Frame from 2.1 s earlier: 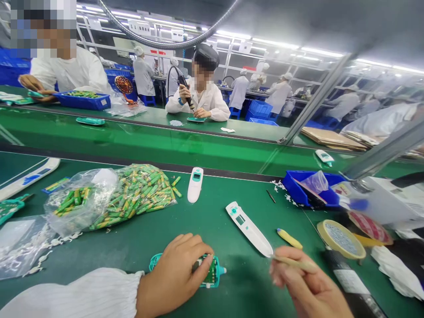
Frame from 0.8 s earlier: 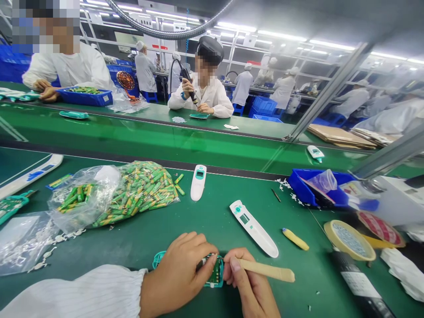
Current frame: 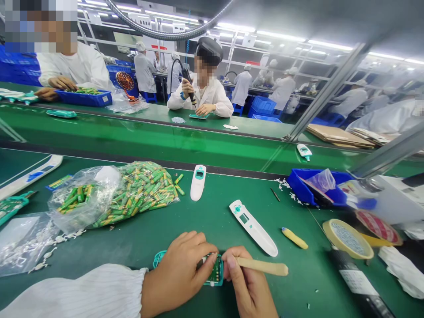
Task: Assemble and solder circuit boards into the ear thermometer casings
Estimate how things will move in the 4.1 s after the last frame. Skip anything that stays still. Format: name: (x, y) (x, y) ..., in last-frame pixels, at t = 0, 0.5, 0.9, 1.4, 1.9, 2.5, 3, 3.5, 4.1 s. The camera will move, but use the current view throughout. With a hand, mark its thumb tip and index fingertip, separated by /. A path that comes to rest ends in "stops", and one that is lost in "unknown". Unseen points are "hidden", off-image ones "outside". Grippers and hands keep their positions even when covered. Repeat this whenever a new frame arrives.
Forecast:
wooden-handled pick tool: (256, 265) (256, 265) (247, 264) (246, 265) (244, 265) (246, 263) (239, 264) (264, 272) (260, 268)
left hand: (213, 254)/(218, 259) (215, 287)/(218, 259) (214, 297)/(214, 263) (216, 300)/(214, 261) (219, 297)/(213, 261) (217, 299)/(214, 261) (217, 294)/(211, 262) (205, 291)/(211, 258) (208, 288)/(211, 259)
right hand: (230, 255)/(223, 268) (228, 257)/(220, 268) (221, 256)/(215, 269) (220, 255)/(215, 269) (218, 257)/(213, 270) (219, 254)/(214, 270) (214, 255)/(210, 269) (237, 258)/(226, 271) (231, 255)/(222, 263)

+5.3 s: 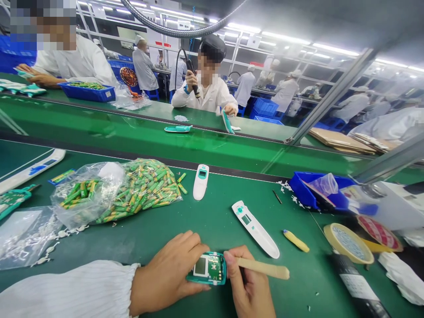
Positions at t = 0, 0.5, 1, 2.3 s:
wooden-handled pick tool: (257, 267) (252, 265) (247, 262) (324, 294)
left hand: (211, 286)/(210, 261) (209, 288)/(210, 259) (208, 288)/(210, 260) (202, 280)/(210, 259)
right hand: (227, 253)/(224, 267) (226, 255)/(220, 270) (220, 254)/(215, 265) (290, 269)/(281, 283)

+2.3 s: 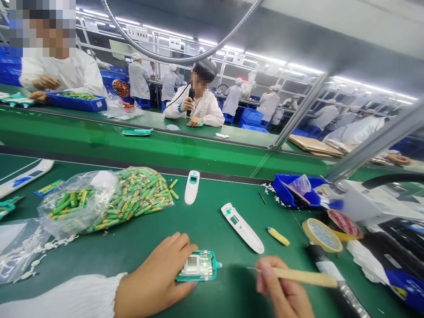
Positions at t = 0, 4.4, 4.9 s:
wooden-handled pick tool: (297, 276) (290, 225) (290, 225)

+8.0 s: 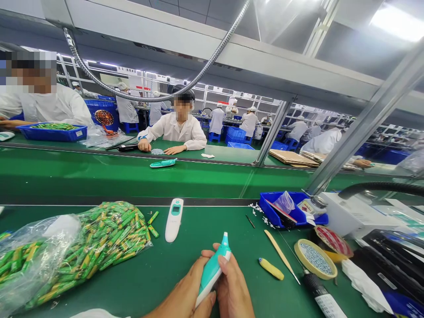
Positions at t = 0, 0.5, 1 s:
teal thermometer casing with circuit board: (211, 270) (208, 276) (220, 292)
white thermometer front cover: (211, 283) (205, 274) (213, 288)
left hand: (212, 297)/(215, 253) (219, 275)/(222, 273) (223, 306)/(218, 314)
right hand: (222, 252)/(214, 247) (242, 252)/(217, 244) (230, 270)/(214, 253)

